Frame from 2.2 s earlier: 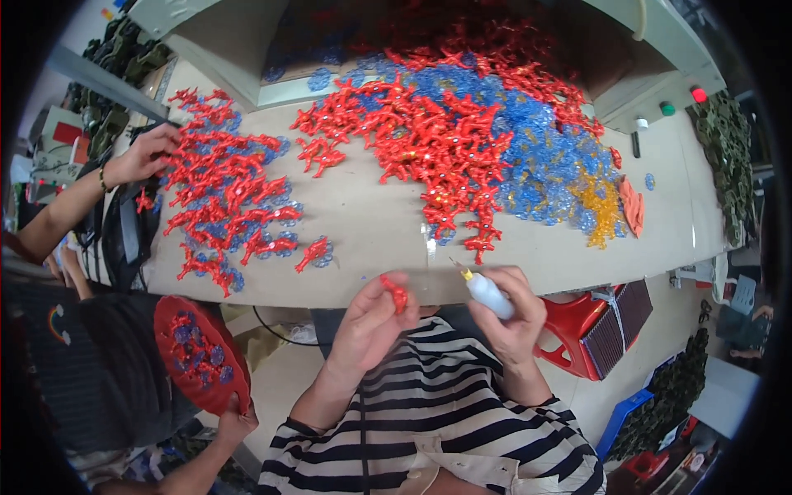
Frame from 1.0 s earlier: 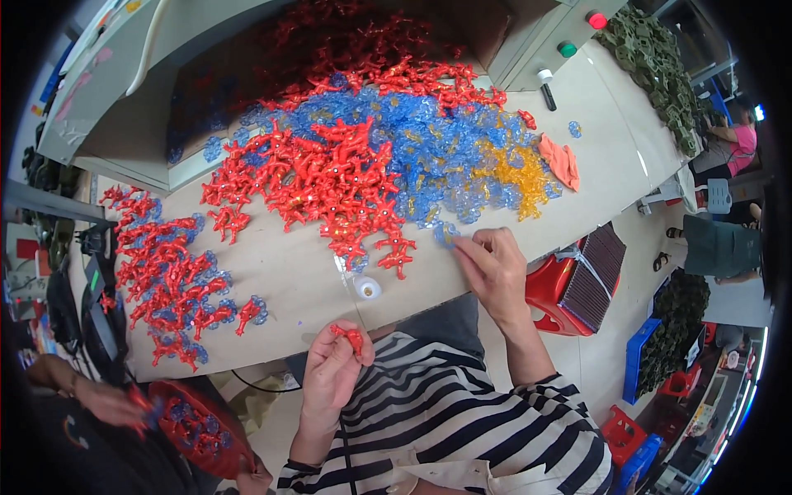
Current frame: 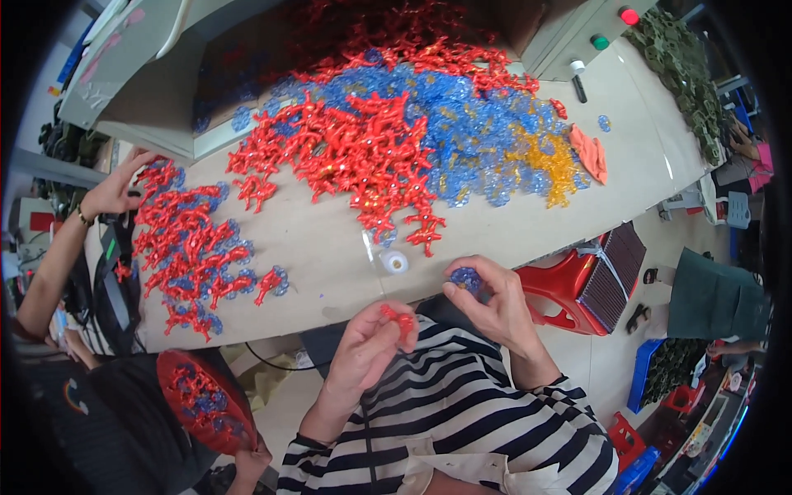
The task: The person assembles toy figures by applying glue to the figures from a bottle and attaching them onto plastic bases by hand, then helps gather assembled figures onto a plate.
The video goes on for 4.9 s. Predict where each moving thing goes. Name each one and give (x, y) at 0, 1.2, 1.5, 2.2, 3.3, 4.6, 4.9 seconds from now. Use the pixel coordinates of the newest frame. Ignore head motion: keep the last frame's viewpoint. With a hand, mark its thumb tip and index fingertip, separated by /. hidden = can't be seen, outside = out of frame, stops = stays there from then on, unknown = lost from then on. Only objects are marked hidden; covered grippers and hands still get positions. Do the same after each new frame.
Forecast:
red toy figure: (400, 321) (403, 331) (406, 335) (403, 336) (398, 346) (342, 288) (336, 280)
translucent blue plastic base: (467, 281) (434, 328) (432, 330) (429, 336) (418, 356) hidden hidden
left hand: (389, 323)/(402, 305) (411, 336)/(403, 322) (414, 335)/(408, 325) (412, 337)/(405, 329) (402, 343)/(404, 341) (338, 295)/(334, 273) (332, 269)/(311, 240)
right hand: (453, 289)/(454, 262) (432, 332)/(423, 313) (431, 335)/(423, 318) (429, 340)/(422, 323) (419, 356)/(422, 341) (424, 318)/(416, 301) (423, 324)/(417, 312)

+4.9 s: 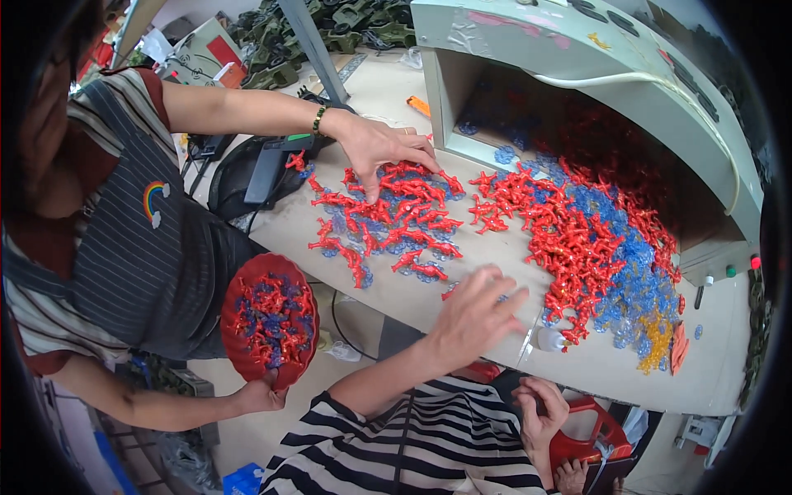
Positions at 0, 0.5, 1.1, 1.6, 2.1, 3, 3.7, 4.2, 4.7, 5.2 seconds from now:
large bunch of red figures on blue bases: (390, 233) (390, 233) (390, 233) (412, 228) (411, 223) (247, 318) (271, 316) (276, 282) stops
small bunch of red figures on blue bases: hidden hidden hidden hidden hidden (406, 193) (406, 193) (406, 193) (396, 192) (266, 229)
left hand: (517, 314)/(525, 286) (481, 234)/(476, 216) (392, 284)/(337, 214) (418, 259)/(399, 199) (423, 231)/(401, 201) (247, 318)/(222, 316) (286, 344)/(231, 306) (435, 256)/(397, 216) (414, 206)/(375, 171) (422, 190)/(390, 167)
right hand: (520, 394)/(525, 382) (510, 383)/(513, 374) (463, 329)/(507, 253) (425, 285)/(427, 194) (414, 258)/(418, 195) (270, 329)/(220, 295) (317, 347)/(258, 281) (428, 215)/(439, 149) (402, 188)/(404, 174) (251, 249)/(257, 224)

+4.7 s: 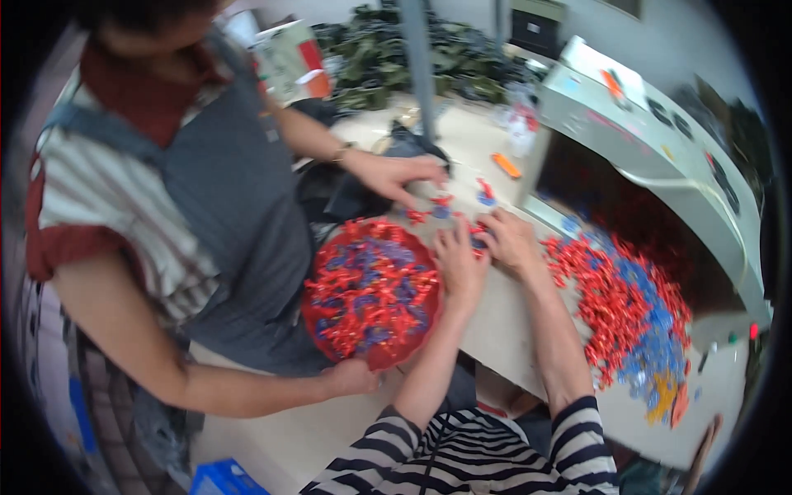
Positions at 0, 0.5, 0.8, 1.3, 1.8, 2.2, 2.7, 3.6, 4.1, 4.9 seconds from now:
small bunch of red figures on blue bases: (478, 238) (369, 247) (367, 242) (367, 242) hidden hidden hidden hidden hidden hidden
red toy figure: hidden hidden hidden hidden hidden hidden hidden hidden (557, 318) (542, 335)
left hand: (484, 252)/(460, 215) (493, 240)/(471, 213) (476, 256)/(470, 228) (472, 268)/(465, 239) (360, 263)/(339, 250) (450, 340)/(453, 331) unknown
right hand: (479, 235)/(482, 222) (342, 262)/(352, 239) (405, 225)/(424, 197) (493, 224)/(510, 206) (465, 278)/(481, 255) (474, 378)/(476, 370) (494, 423)/(496, 415) (575, 411)/(609, 391) (563, 380)/(579, 368) (579, 387)/(598, 372)

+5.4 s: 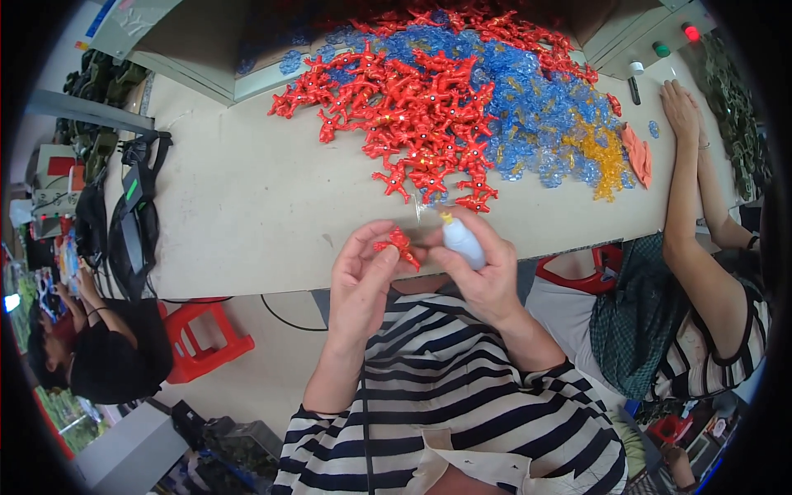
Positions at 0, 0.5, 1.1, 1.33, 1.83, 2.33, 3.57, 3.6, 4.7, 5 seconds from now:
glue bottle with yellow nozzle: (462, 243) (485, 287) (480, 287) (484, 288) (494, 288) (490, 293) (442, 230) stops
red toy figure: (400, 246) (399, 269) (401, 272) (404, 272) (404, 271) (402, 269) (412, 287) (414, 285) (445, 288) (427, 286)
translucent blue plastic base: hidden hidden hidden hidden hidden hidden (519, 205) (519, 205) (479, 275) (459, 281)
left hand: (391, 247)/(393, 224) (379, 263)/(395, 238) (379, 261)/(399, 238) (384, 262)/(405, 237) (385, 262)/(408, 235) (381, 260)/(405, 235) (400, 284)/(410, 271) (402, 284)/(413, 271) (436, 289)/(446, 275) (423, 289)/(429, 278)
right hand: (433, 253)/(441, 219) (458, 298)/(475, 257) (456, 292)/(471, 259) (460, 297)/(474, 264) (465, 294)/(480, 263) (464, 296)/(478, 265) (520, 218)/(540, 191) (516, 223)/(536, 195) (473, 298)/(467, 259) (456, 297)/(455, 268)

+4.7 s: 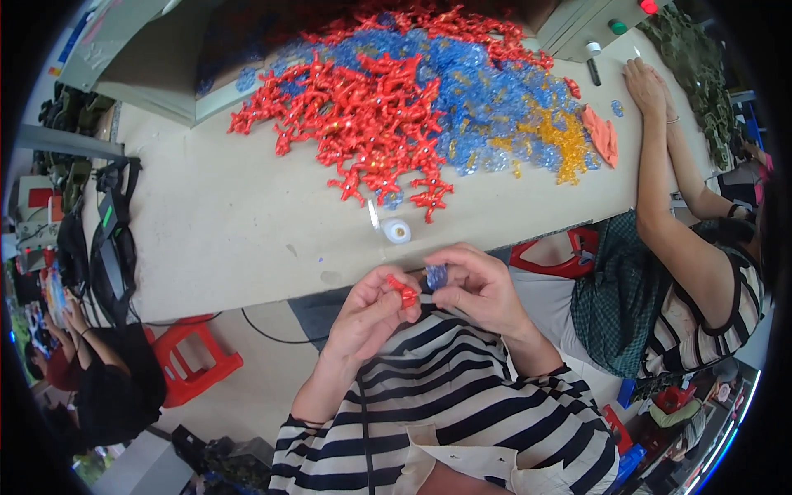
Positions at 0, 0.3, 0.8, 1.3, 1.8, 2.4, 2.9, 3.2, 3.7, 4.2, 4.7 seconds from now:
red toy figure: (403, 292) (388, 292) (401, 283) (406, 296) (414, 299) (410, 312) (419, 306) (411, 308) (382, 293) stops
translucent blue plastic base: (436, 276) (418, 284) (437, 290) (437, 303) (438, 306) (430, 323) (440, 309) (433, 310) (408, 304) stops
left hand: (394, 294)/(403, 279) (383, 295)/(388, 284) (401, 290)/(398, 271) (409, 302)/(399, 287) (418, 307)/(408, 295) (410, 311)/(408, 311) (423, 303)/(426, 298) (417, 303)/(415, 297) (380, 287)/(379, 279) stops
right hand: (433, 298)/(422, 262) (418, 300)/(413, 272) (442, 294)/(438, 278) (437, 304)/(433, 290) (437, 306)/(435, 291) (428, 325)/(432, 310) (433, 310)/(438, 296) (427, 310)/(432, 297) (414, 306)/(411, 290) (411, 305)/(409, 292) (410, 308)/(404, 292)

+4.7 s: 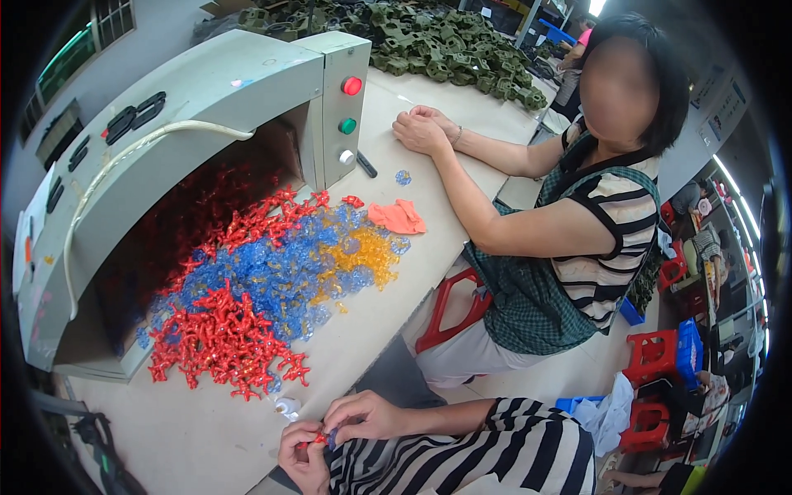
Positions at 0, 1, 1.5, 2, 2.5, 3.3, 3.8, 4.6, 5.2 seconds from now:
glue bottle with yellow nozzle: (287, 407) (287, 407) (288, 405) (290, 404) (291, 405) (320, 402) (323, 423) (327, 422) (330, 406)
red toy figure: (316, 439) (316, 462) (216, 436) (239, 387) (213, 408) (182, 433) stops
translucent blue plastic base: (332, 438) (328, 467) (231, 434) (193, 431) stops
red toy figure: (246, 389) (246, 389) (246, 389) (246, 389) (246, 389) (271, 432) (285, 439) (290, 436) (292, 437)
left hand: (314, 437)/(308, 432) (320, 461)/(312, 464) (215, 438)/(199, 430) (246, 418)/(219, 401) (222, 422)/(200, 409) (270, 433)/(263, 421) (278, 440)/(282, 425) (280, 440)/(286, 407) (289, 442)/(283, 407)
right hand: (339, 439)/(327, 431) (335, 469)/(323, 459) (300, 415)/(284, 390) (300, 410)/(287, 390) (301, 412)/(288, 393) (321, 408)/(312, 385) (325, 433)/(315, 408) (330, 430)/(317, 409) (336, 421)/(321, 398)

